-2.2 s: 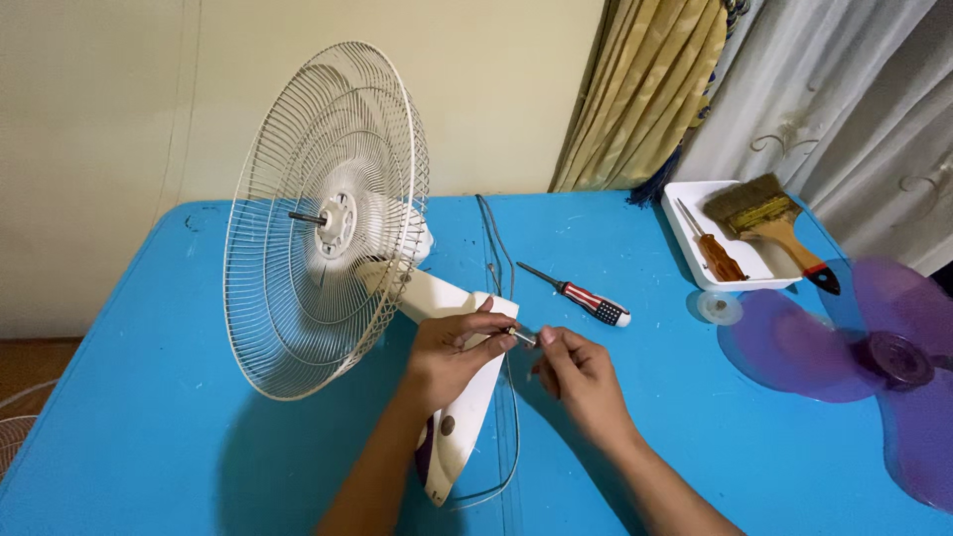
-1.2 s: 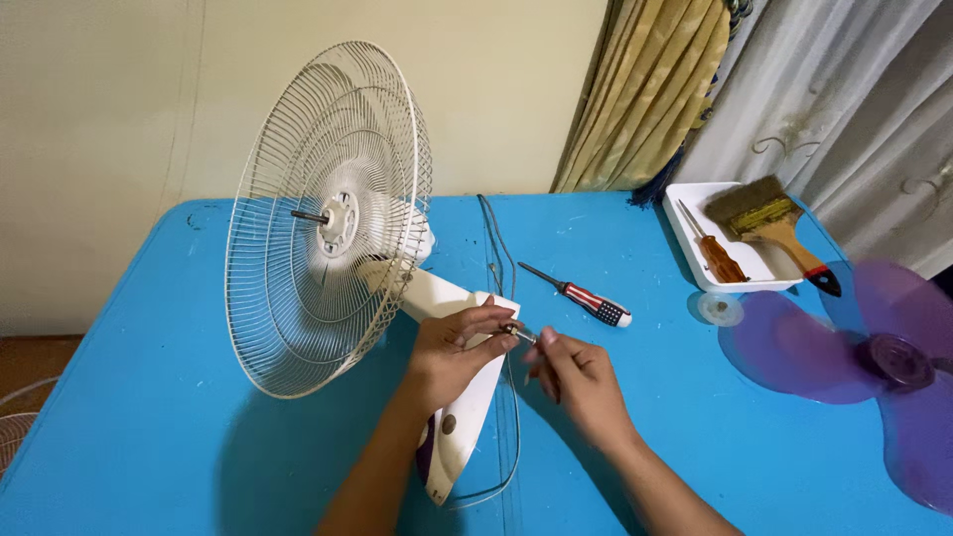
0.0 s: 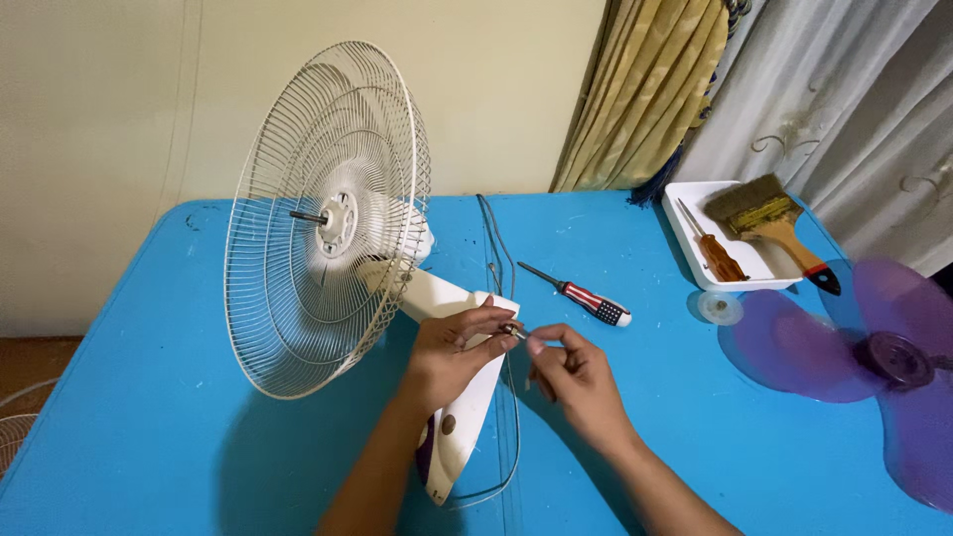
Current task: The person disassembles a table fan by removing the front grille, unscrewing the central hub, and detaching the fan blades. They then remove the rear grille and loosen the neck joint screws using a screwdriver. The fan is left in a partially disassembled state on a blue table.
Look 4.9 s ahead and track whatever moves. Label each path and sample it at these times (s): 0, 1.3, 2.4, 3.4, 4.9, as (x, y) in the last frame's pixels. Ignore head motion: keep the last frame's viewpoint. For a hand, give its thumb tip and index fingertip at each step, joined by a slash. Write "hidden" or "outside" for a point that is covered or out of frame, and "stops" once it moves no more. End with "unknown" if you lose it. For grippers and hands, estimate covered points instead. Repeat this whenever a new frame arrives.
small metal bolt with nut: (515, 332) (515, 333) (520, 338) (516, 334) (735, 322)
left hand: (511, 342)/(509, 315) (513, 346)/(509, 317) (515, 348)/(513, 318) (514, 348)/(513, 319) (741, 334)/(743, 317)
right hand: (540, 339)/(528, 352) (540, 343)/(528, 352) (543, 338)/(531, 361) (541, 343)/(530, 355) (770, 326)/(748, 334)

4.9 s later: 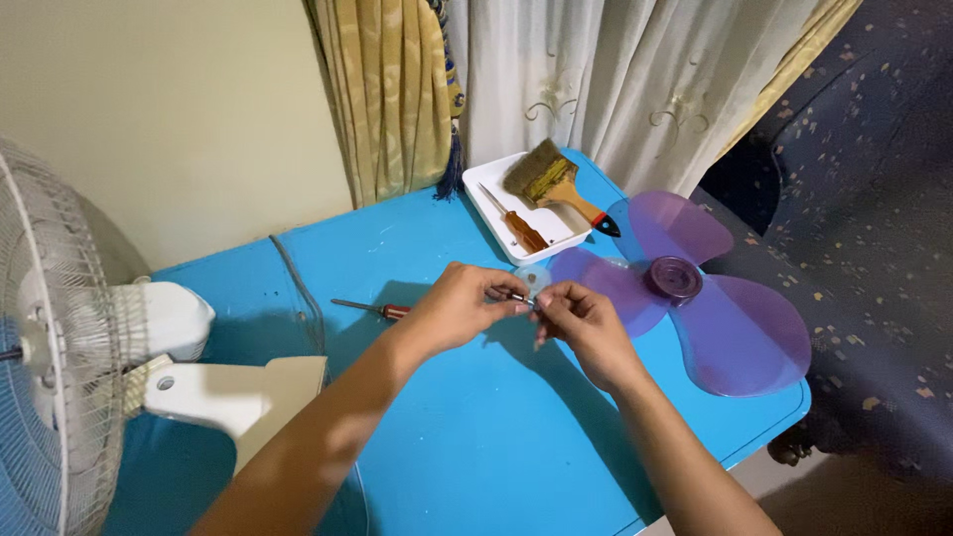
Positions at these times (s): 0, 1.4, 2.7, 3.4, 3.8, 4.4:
small metal bolt with nut: (521, 299) (527, 302) (539, 245) hidden hidden hidden
left hand: (523, 311)/(525, 293) (514, 302)/(518, 292) (363, 336)/(365, 325) (209, 449)/(214, 431) (205, 471)/(206, 460) (106, 508)/(68, 483)
right hand: (551, 292)/(540, 304) (543, 301)/(535, 309) (527, 246)/(537, 246) (287, 378)/(287, 356) (182, 418)/(205, 364) (183, 437)/(185, 365)

